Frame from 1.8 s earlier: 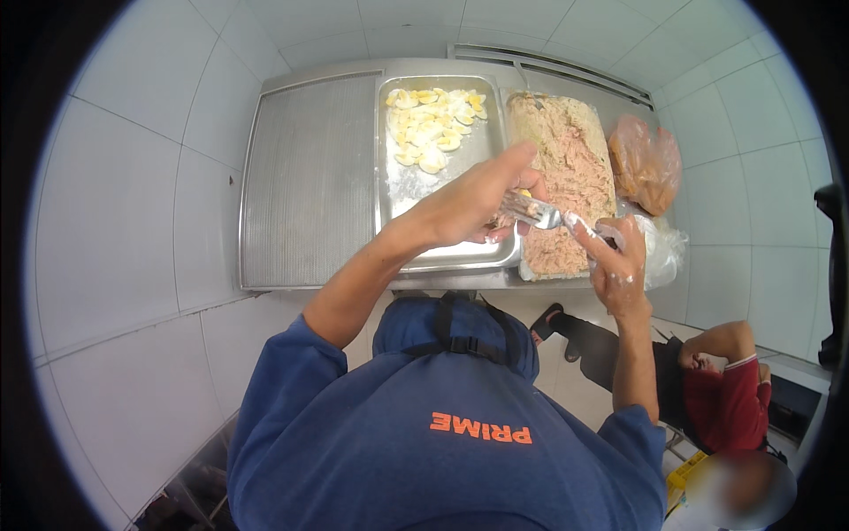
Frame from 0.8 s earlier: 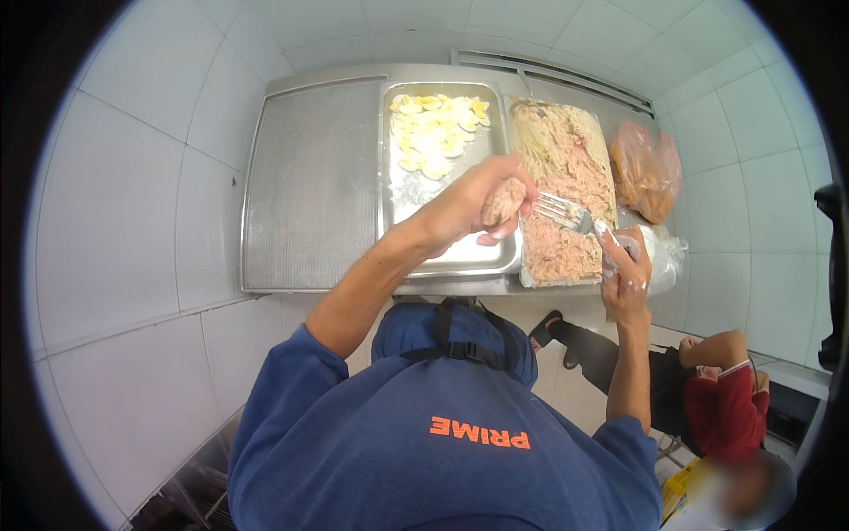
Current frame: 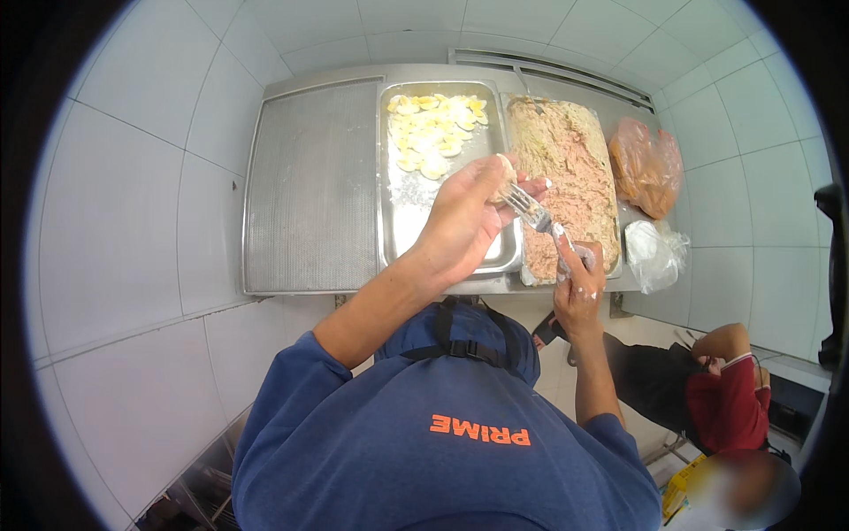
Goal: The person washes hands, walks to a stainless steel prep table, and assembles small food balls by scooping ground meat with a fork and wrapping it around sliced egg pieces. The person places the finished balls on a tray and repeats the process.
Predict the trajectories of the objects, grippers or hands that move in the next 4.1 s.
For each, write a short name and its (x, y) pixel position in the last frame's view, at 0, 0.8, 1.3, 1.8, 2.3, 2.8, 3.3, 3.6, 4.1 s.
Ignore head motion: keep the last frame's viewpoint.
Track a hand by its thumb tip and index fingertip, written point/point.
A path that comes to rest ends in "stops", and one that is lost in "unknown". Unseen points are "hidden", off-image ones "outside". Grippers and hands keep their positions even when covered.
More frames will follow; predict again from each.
metal fork: (541, 220) (559, 236) (547, 227) (528, 219) (578, 208) (591, 205) (597, 221) (585, 209) (569, 213)
meat-wrapped egg ball: (503, 179) (505, 220) (499, 214) (478, 179) (362, 268) (366, 271) stops
meat-wrapped egg ball: hidden hidden hidden hidden hidden hidden hidden (420, 174) (432, 193)
left hand: (496, 160)/(520, 161) (519, 164)/(529, 225) (500, 159)/(526, 206) (458, 149)/(496, 154) (363, 262)/(361, 255) (390, 228)/(387, 215) (427, 184)/(429, 174) (430, 178)/(430, 178) (434, 180)/(442, 178)
right hand: (567, 271)/(555, 235) (592, 265)/(575, 243) (589, 261)/(566, 234) (567, 268)/(548, 232) (590, 250)/(587, 223) (597, 246)/(597, 221) (605, 258)/(607, 229) (587, 226)/(586, 215) (575, 228)/(572, 208)

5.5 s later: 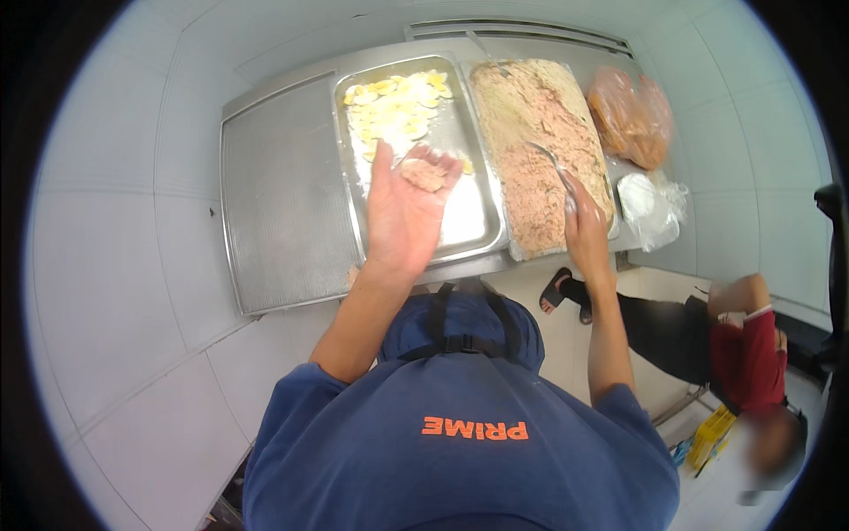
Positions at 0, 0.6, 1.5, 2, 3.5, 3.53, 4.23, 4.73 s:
metal fork: (553, 161) (541, 204) (537, 231) (529, 235) (531, 215) (531, 215) (542, 229) (537, 219)
meat-wrapped egg ball: (423, 174) (400, 198) (505, 223) (467, 222) (448, 208) (445, 208) (443, 235) (375, 228)
left hand: (403, 151)/(427, 146) (394, 193)/(405, 185) (486, 188)/(514, 183) (457, 184)/(483, 170) (456, 180)/(476, 171) (455, 178)/(478, 171) (457, 168)/(496, 213) (385, 229)/(385, 214)
right hand: (572, 212)/(566, 180) (552, 224)/(548, 204) (561, 280)/(550, 248) (557, 282)/(544, 255) (570, 263)/(547, 228) (571, 262)/(548, 228) (582, 257)/(558, 235) (582, 257)/(555, 229)

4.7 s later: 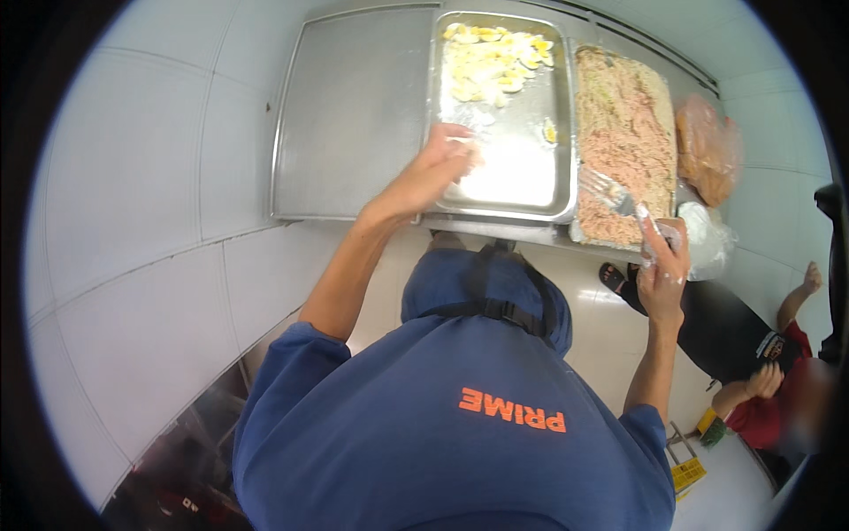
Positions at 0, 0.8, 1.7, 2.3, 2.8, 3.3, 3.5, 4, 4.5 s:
metal fork: (622, 202) (649, 200) (653, 238) (606, 233) (624, 216) (619, 210) (642, 233) (632, 236) (634, 230)
meat-wrapped egg ball: (467, 153) hidden hidden hidden (402, 198) stops
meat-wrapped egg ball: (549, 131) (549, 131) (559, 138) (545, 151) (648, 172) (647, 156) (636, 137) (632, 185) (633, 192)
left hand: (470, 160)/(470, 147) (470, 120)/(469, 113) (542, 144)/(545, 132) (528, 152)/(528, 150) (605, 156)/(625, 167) (604, 136)/(627, 146) (596, 120)/(620, 136) (630, 142)/(621, 209) (631, 145)/(615, 209)
right hand: (649, 254)/(638, 217) (656, 261)/(659, 218) (655, 275)/(663, 248) (610, 255)/(611, 236) (627, 281)/(635, 239) (621, 268)/(628, 234) (635, 274)/(643, 249) (653, 273)/(648, 247) (654, 277)/(651, 244)

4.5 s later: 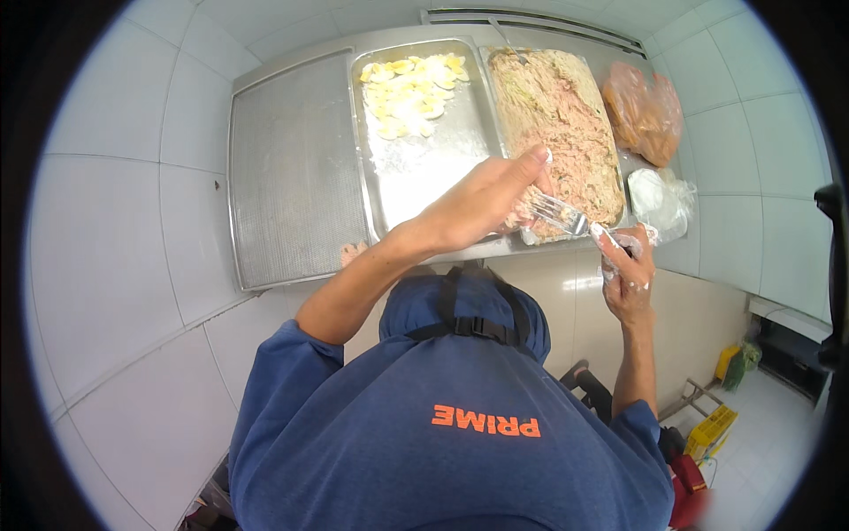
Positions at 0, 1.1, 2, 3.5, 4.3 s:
metal fork: (574, 223) (551, 208) (559, 220) (584, 213) (586, 215)
meat-wrapped egg ball: (525, 206) (514, 172) (505, 206) hidden hidden
left hand: (537, 147)/(543, 212) (505, 153)/(530, 149) (524, 160)/(534, 198) (411, 127)/(409, 121) (399, 134)/(385, 127)
right hand: (608, 261)/(593, 233) (579, 255)/(568, 224) (599, 252)/(580, 229) (602, 257)/(600, 231) (597, 248)/(597, 220)

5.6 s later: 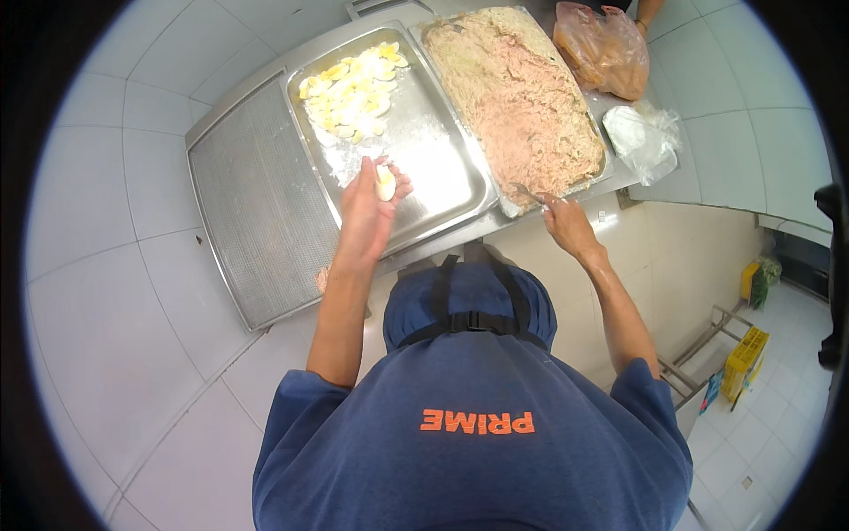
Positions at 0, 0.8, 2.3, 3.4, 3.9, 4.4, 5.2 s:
metal fork: (536, 199) (523, 185) (530, 197) (528, 188) (532, 196) (541, 192) (540, 181)
meat-wrapped egg ball: (385, 182) (465, 173) (465, 209) (443, 187) (437, 223) (438, 222) (417, 167)
left hand: (369, 161)/(389, 159) (435, 139)/(492, 128) (483, 135)/(514, 182) (450, 142)/(480, 137) (452, 135)/(503, 167) (469, 138)/(494, 184) (437, 147)/(440, 141)
right hand: (551, 215)/(541, 198) (549, 246)/(540, 205) (588, 223)/(565, 207) (579, 224)/(553, 201) (587, 220)/(561, 203) (596, 219)/(570, 200) (591, 218)/(568, 192)

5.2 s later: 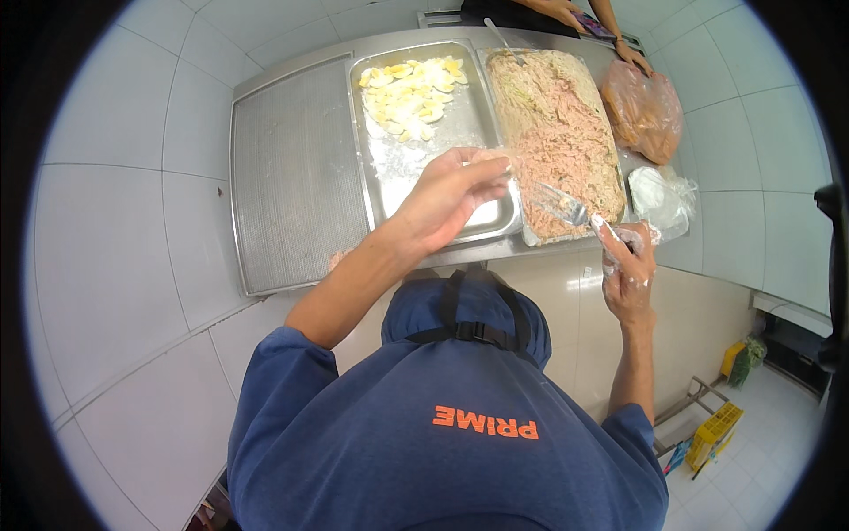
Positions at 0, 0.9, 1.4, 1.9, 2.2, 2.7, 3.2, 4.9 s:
metal fork: (574, 211) (564, 219) (571, 221) (560, 218) (570, 217) (566, 196) (482, 190) (584, 216)
meat-wrapped egg ball: (492, 165) (517, 178) (528, 194) (524, 207) (434, 194) (322, 267) (316, 261) hidden
left hand: (496, 158)/(497, 155) (510, 147)/(542, 164) (536, 148)/(557, 192) (543, 166)/(534, 204) (442, 193)/(447, 185) (323, 266)/(309, 258) (464, 170)/(453, 137) (436, 119)/(429, 115)
right hand: (611, 254)/(598, 225) (593, 261)/(583, 229) (601, 259)/(587, 232) (606, 253)/(584, 227) (608, 252)/(587, 226) (596, 239)/(581, 207) (511, 226)/(495, 208) (591, 254)/(586, 236)

